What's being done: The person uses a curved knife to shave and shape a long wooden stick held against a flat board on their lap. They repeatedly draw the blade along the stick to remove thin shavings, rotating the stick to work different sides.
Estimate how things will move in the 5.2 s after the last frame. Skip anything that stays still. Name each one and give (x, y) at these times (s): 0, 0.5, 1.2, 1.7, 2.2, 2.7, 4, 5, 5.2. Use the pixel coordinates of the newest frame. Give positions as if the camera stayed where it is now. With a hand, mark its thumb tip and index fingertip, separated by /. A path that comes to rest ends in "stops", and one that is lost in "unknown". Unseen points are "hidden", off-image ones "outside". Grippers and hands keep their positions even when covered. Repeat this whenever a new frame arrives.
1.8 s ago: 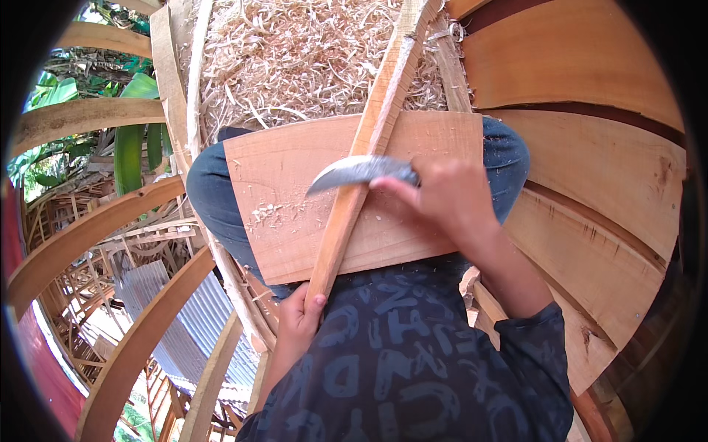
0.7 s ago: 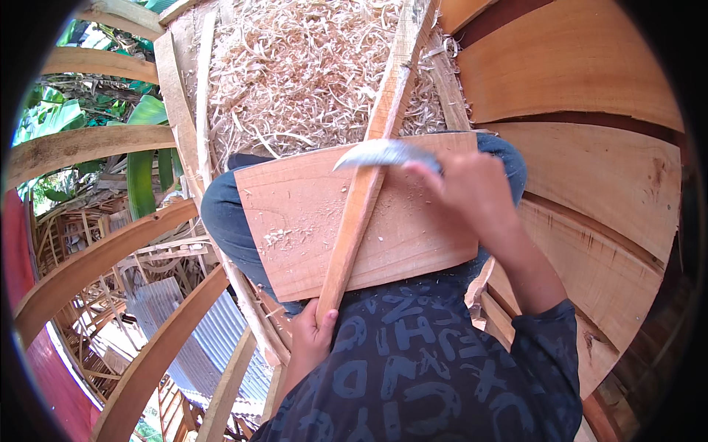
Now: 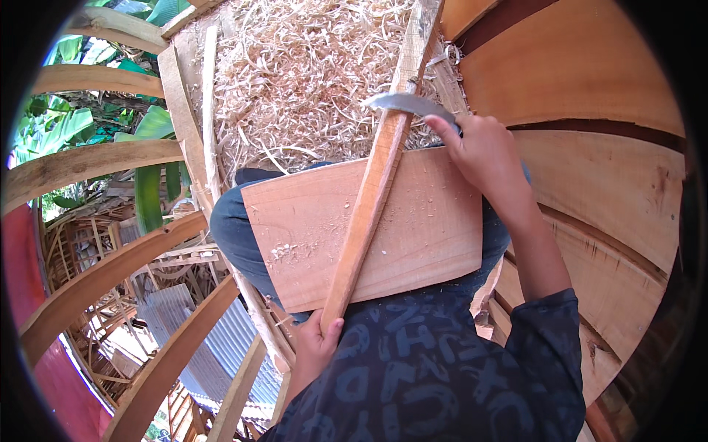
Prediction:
curved knife: (417, 105) (388, 196) (397, 198) (381, 225) (416, 150) (380, 227) (382, 219) (387, 198) (391, 212)
long wooden stick: (382, 164) (390, 166) (391, 168) (387, 170) (387, 176) (398, 156) (399, 151) (403, 150) (409, 149)
right hand: (428, 120)/(457, 143) (401, 211)/(442, 206) (403, 217)/(441, 213) (396, 232)/(434, 222) (421, 171)/(458, 176) (392, 241)/(433, 229) (397, 225)/(437, 214) (403, 195)/(444, 190) (402, 224)/(443, 211)

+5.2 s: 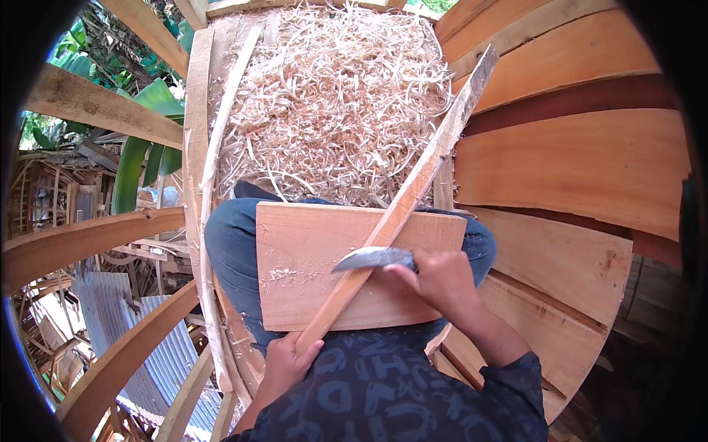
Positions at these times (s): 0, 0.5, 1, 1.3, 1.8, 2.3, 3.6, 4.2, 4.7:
curved knife: (379, 257) (409, 216) (381, 248) (380, 243) (413, 205) (437, 168) (419, 255) (357, 291) (355, 300)
long wooden stick: (403, 206) (400, 203) (402, 203) (401, 204) (408, 196) (398, 201) (389, 212) (379, 212) (381, 221)
left hand: (321, 340)/(307, 337) (322, 341)/(309, 338) (321, 342)/(309, 337) (322, 341)/(309, 336) (322, 341)/(311, 337) (322, 340)/(309, 337) (323, 345)/(316, 349) stops
right hand: (390, 269)/(423, 264) (412, 228)/(441, 230) (393, 256)/(426, 256) (389, 256)/(422, 255) (419, 220)/(446, 227) (432, 194)/(454, 207) (419, 276)/(423, 272) (363, 309)/(391, 303) (367, 309)/(394, 305)

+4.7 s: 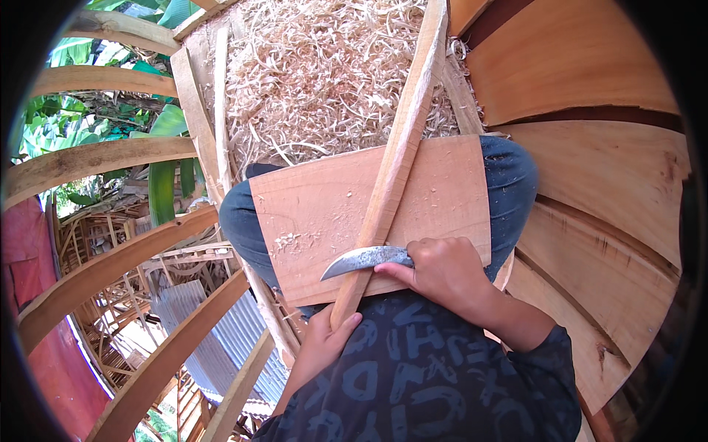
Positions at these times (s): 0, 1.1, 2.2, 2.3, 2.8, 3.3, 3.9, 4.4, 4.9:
curved knife: (373, 256) (368, 247) (394, 201) (401, 184) (414, 165) (378, 220) (401, 165) (384, 211) (412, 148)
long wooden stick: (396, 166) (400, 169) (415, 152) (411, 153) (416, 148) (415, 149) (411, 147) (416, 150) (409, 150)
right hand: (385, 265)/(423, 256) (379, 257)/(421, 248) (402, 216)/(445, 213) (409, 199)/(452, 200) (419, 183)/(464, 193) (390, 229)/(436, 221) (407, 181)/(451, 193) (393, 225)/(437, 215) (416, 168)/(455, 172)

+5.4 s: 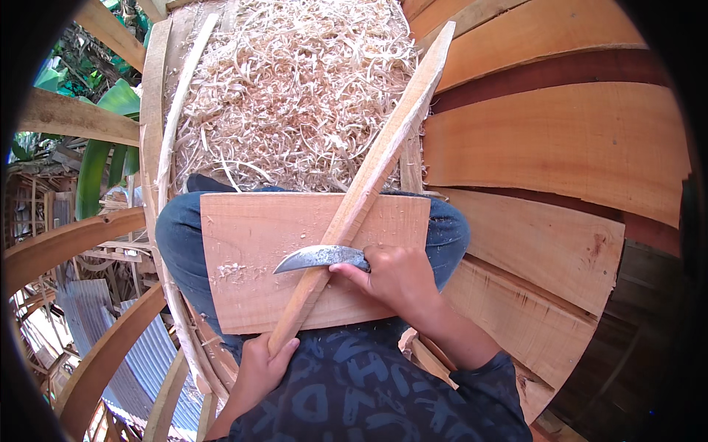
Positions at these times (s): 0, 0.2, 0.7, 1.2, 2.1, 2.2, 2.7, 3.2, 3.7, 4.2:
curved knife: (327, 255) (365, 194) (334, 252) (410, 168) (370, 200) (349, 236) (421, 141) (354, 211) (416, 140) (402, 150)
left hand: (294, 340)/(283, 344) (296, 339)/(285, 342) (298, 341)/(285, 344) (302, 339)/(289, 340) (300, 338)/(287, 343) (299, 342)/(287, 345) (292, 344)/(283, 343) (287, 344)/(277, 344) (282, 346)/(272, 343) (275, 349)/(266, 343)
right hand: (338, 270)/(377, 264) (361, 219)/(397, 226) (344, 259)/(387, 257) (404, 185)/(425, 204) (374, 215)/(414, 222) (356, 244)/(396, 237) (414, 162)/(431, 186) (366, 223)/(398, 221) (415, 162)/(426, 189) (412, 167)/(428, 185)

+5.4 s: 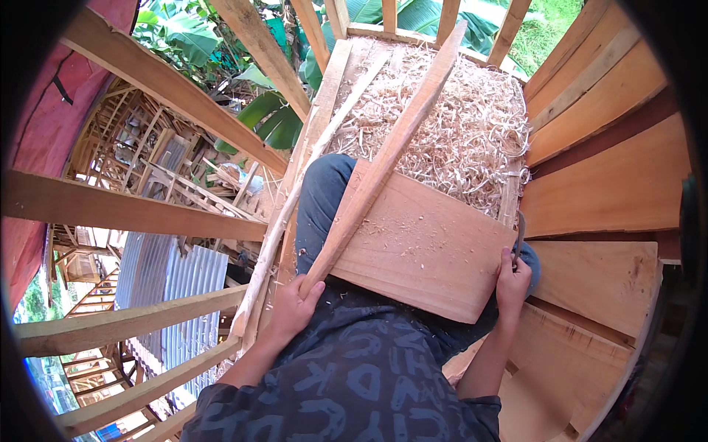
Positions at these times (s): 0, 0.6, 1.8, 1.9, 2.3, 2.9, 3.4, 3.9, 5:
curved knife: (520, 230) (522, 237) (389, 284) (393, 282) (519, 237) (407, 275) (390, 277) (501, 245) (412, 275)
long wooden stick: (383, 166) (409, 175) (432, 233) (431, 233) (422, 239) (414, 244) (411, 243) (408, 247) (414, 247)
flat wooden board: (420, 241) (418, 238) (403, 245) stops
left hand: (322, 285)/(314, 285) (315, 280)/(308, 285) (372, 304)/(371, 303) (373, 304)/(373, 304) (366, 308)/(359, 314) (371, 302)/(363, 309) (368, 302)/(361, 309) (369, 304)/(358, 310) (375, 306)/(365, 307)
right hand: (505, 248)/(501, 269) (504, 250)/(502, 272) (388, 293)/(424, 299) (392, 290)/(428, 297) (505, 242)/(514, 273) (413, 277)/(448, 289) (399, 285)/(430, 292) (491, 256)/(503, 284) (417, 280)/(452, 292)

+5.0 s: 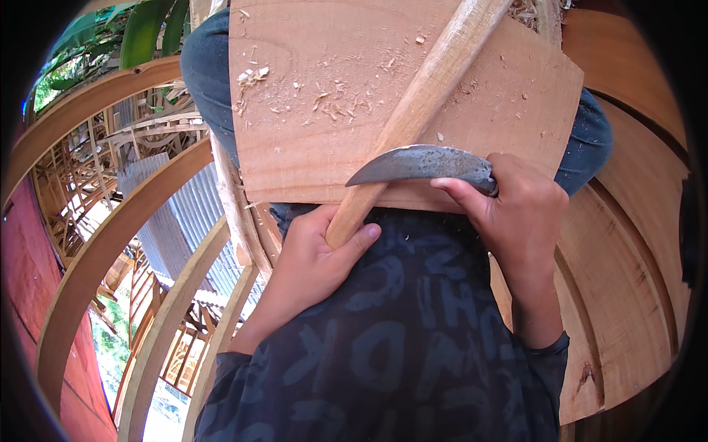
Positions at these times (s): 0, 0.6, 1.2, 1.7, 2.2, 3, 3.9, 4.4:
curved knife: (427, 162) (420, 178) (397, 191) (455, 161) (443, 164) (588, 92) (594, 124) (608, 85)
long wooden stick: (418, 105) (423, 105) (416, 111) (416, 112) (428, 110) (429, 110) (456, 78) (455, 50)
left hand: (376, 231)/(363, 224) (378, 227)/(366, 215) (378, 226)/(369, 200) (379, 230)/(364, 223) (382, 231)/(367, 218) (379, 232)/(365, 224) (392, 232)/(383, 235) (409, 217)/(406, 218)
right hand: (437, 176)/(499, 187) (446, 177)/(498, 190) (412, 212)/(468, 215) (476, 186)/(511, 203) (452, 181)/(504, 192) (579, 121)/(589, 171) (582, 147)/(582, 179) (605, 115)/(606, 145)

